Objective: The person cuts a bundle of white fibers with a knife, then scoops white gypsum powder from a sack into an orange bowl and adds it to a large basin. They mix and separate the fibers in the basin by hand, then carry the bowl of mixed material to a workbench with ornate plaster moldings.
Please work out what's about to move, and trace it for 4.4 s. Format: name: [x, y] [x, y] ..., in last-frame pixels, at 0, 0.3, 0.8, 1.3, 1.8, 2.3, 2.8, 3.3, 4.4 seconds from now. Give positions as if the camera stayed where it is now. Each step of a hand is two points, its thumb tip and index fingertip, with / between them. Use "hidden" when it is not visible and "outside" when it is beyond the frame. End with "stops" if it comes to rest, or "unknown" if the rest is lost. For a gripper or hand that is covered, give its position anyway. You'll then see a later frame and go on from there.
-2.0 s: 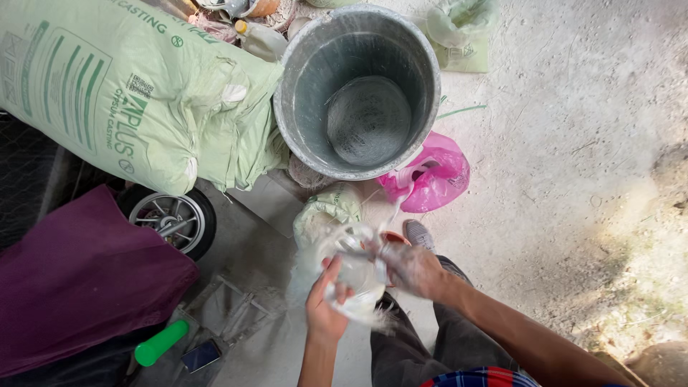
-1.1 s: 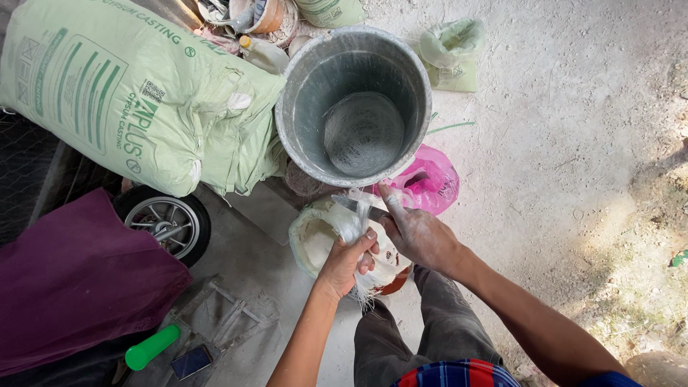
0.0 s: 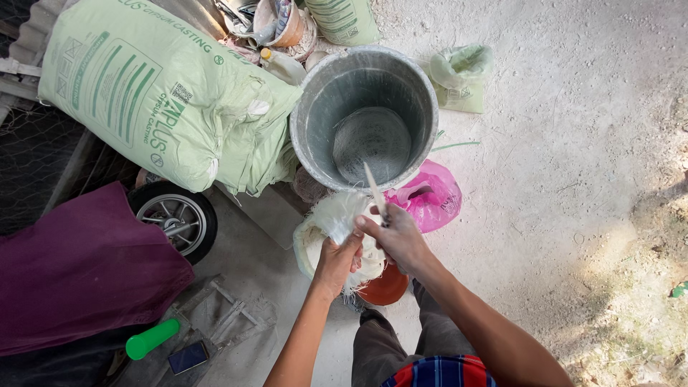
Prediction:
bundle of white fibers: [346, 231] [353, 234] [334, 237] [371, 236] [388, 221] [331, 235] [274, 262] [390, 251] [345, 50]
knife: [375, 193] [376, 154] [475, 138] [487, 134] [493, 226] [487, 259] [387, 224] [408, 235] hidden
left hand: [361, 231]/[365, 243] [349, 228]/[351, 217] [334, 240]/[336, 246] [378, 244]/[378, 253] [378, 226]/[375, 236] [316, 224]/[307, 238] [233, 242]/[234, 250] [354, 236]/[326, 295] [341, 55]/[322, 96]
right hand: [361, 222]/[372, 217] [374, 180]/[378, 187] [461, 148]/[461, 155] [469, 136]/[472, 139] [474, 226]/[506, 228] [483, 269]/[481, 268] [405, 234]/[413, 229] [416, 239]/[407, 224] [415, 144]/[421, 143]

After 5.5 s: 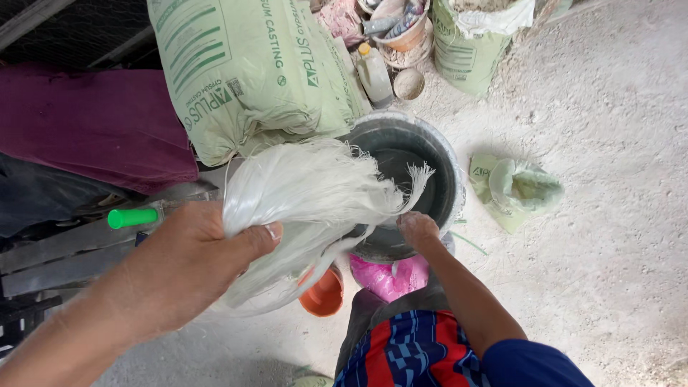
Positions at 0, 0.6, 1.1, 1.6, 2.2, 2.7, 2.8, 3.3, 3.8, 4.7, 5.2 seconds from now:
bundle of white fibers: [301, 204] [302, 194] [335, 176] [317, 175] [320, 176] [320, 188] [332, 196] [313, 176] [353, 181] [310, 199] [313, 199]
knife: hidden [449, 251] hidden hidden hidden hidden hidden hidden hidden [450, 265] [438, 252]
left hand: [276, 235]/[243, 280] [271, 203]/[231, 241] [313, 181]/[280, 209] [297, 172]/[264, 200] [300, 172]/[276, 183] [290, 197]/[264, 221] [296, 200]/[272, 224] [263, 184]/[247, 203] [338, 201]/[328, 219] [279, 204]/[267, 221] [289, 225]/[279, 244]
right hand: [398, 220]/[401, 222] [449, 259]/[456, 262] [381, 212]/[391, 205] [402, 212]/[406, 206] [427, 250]/[430, 246] [382, 203]/[383, 196] [389, 202]/[389, 194] [445, 258]/[445, 252] [341, 195]/[341, 188] [449, 272]/[453, 273] [307, 175]/[310, 170]

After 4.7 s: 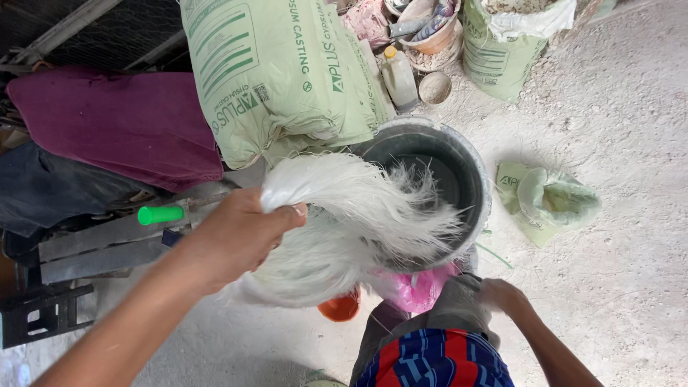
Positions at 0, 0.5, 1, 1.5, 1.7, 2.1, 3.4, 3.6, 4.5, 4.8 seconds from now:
bundle of white fibers: [333, 210] [337, 210] [266, 229] [350, 191] [355, 169] [328, 183] [335, 172] [344, 177] [360, 206] [344, 228]
knife: [473, 277] [462, 264] [447, 246] [426, 221] [342, 186] [418, 166] [307, 185] [345, 186] [291, 221] [282, 186]
left hand: [302, 214]/[289, 231] [312, 237]/[300, 255] [181, 252]/[167, 274] [334, 187]/[324, 197] [311, 206]/[306, 212] [207, 295]/[212, 282] [310, 212]/[323, 182] [320, 224]/[327, 217] [322, 249]/[339, 192] [258, 273]/[296, 211]
right hand: [472, 284]/[476, 285] [329, 179]/[332, 174] [486, 248]/[487, 241] [442, 248]/[398, 215] [362, 193]/[304, 195] [433, 179]/[364, 94] [338, 189]/[281, 139] [378, 182]/[333, 148] [404, 176]/[385, 190] [361, 203]/[352, 184]

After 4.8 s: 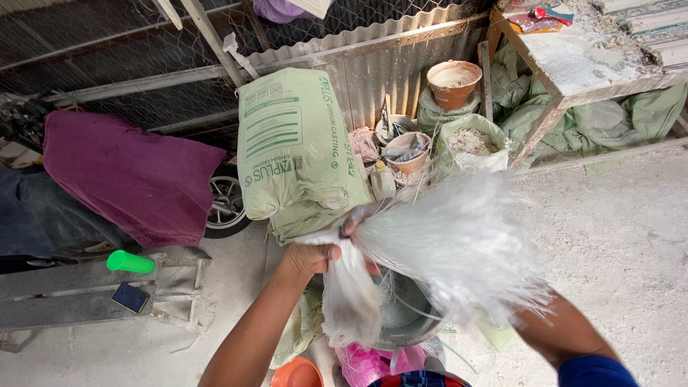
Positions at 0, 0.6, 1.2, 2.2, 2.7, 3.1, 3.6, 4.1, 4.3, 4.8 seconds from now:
bundle of white fibers: [387, 242] [371, 243] [364, 262] [299, 239] [201, 272] [262, 243] [356, 302] [358, 331] [354, 334] [354, 335]
knife: [338, 210] [335, 159] [342, 181] hidden hidden hidden [354, 206] [421, 235] [419, 235] [420, 228]
left hand: [333, 253]/[356, 223] [386, 203]/[378, 172] [373, 203]/[374, 209] [320, 221]/[303, 217] [143, 255]/[194, 221] [222, 288]/[296, 253] [364, 341]/[359, 351] [371, 345]/[369, 357] [367, 343]/[366, 355] [365, 345]/[362, 355]
right hand: [395, 232]/[389, 218] [370, 177]/[346, 161] [377, 187]/[381, 166] [284, 234]/[289, 172] [122, 230]/[131, 223] unknown

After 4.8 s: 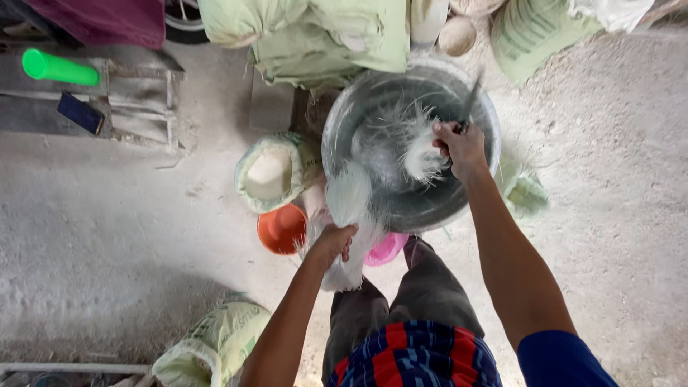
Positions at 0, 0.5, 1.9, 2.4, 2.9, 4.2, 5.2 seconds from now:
bundle of white fibers: [347, 213] [348, 211] [345, 160] [392, 167] [326, 158] [435, 195] [377, 190]
knife: [470, 105] [460, 103] [451, 151] [365, 195] [411, 260] hidden [295, 73]
left hand: [357, 225]/[352, 233] [359, 223]/[353, 231] [347, 179]/[336, 182] [347, 225]/[335, 216] [333, 154]/[318, 156] [356, 236]/[365, 217] [384, 139]/[383, 90]
right hand: [431, 128]/[440, 134] [433, 130]/[438, 127] [446, 164]/[437, 151] [388, 209]/[333, 183] [431, 266]/[352, 226] [472, 205]/[429, 186] [368, 106]/[316, 79]

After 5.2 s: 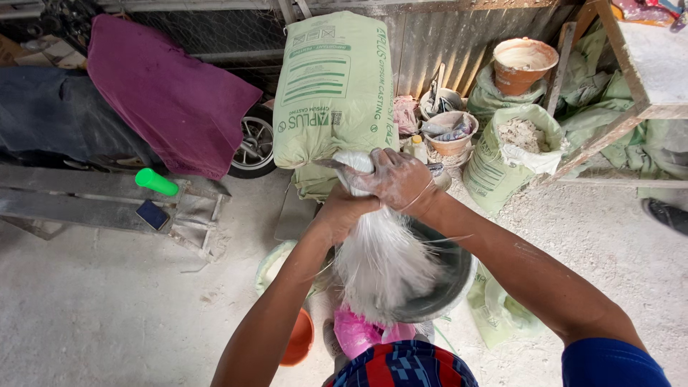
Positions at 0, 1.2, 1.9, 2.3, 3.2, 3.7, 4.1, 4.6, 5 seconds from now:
bundle of white fibers: [376, 236] [357, 249] [332, 245] [311, 204] [336, 225] [366, 204] [389, 229] [376, 263] [352, 288]
knife: [333, 164] [341, 179] [439, 243] [487, 276] [275, 91] [370, 95] [404, 97] [432, 192] [444, 241]
left hand: [380, 204]/[379, 180] [370, 205]/[366, 216] [335, 205]/[335, 211] [312, 177]/[314, 179] [302, 165]/[339, 150] [305, 234]/[385, 224] [393, 279]/[398, 278] [374, 307]/[369, 314] [362, 310]/[353, 314]
right hand: [370, 185]/[344, 166] [368, 189]/[369, 171] [400, 266]/[411, 264] [460, 286]/[480, 286] [287, 172]/[261, 120] [394, 67]/[413, 29] [406, 136]/[420, 102] [406, 213]/[442, 196] [434, 253]/[449, 252]

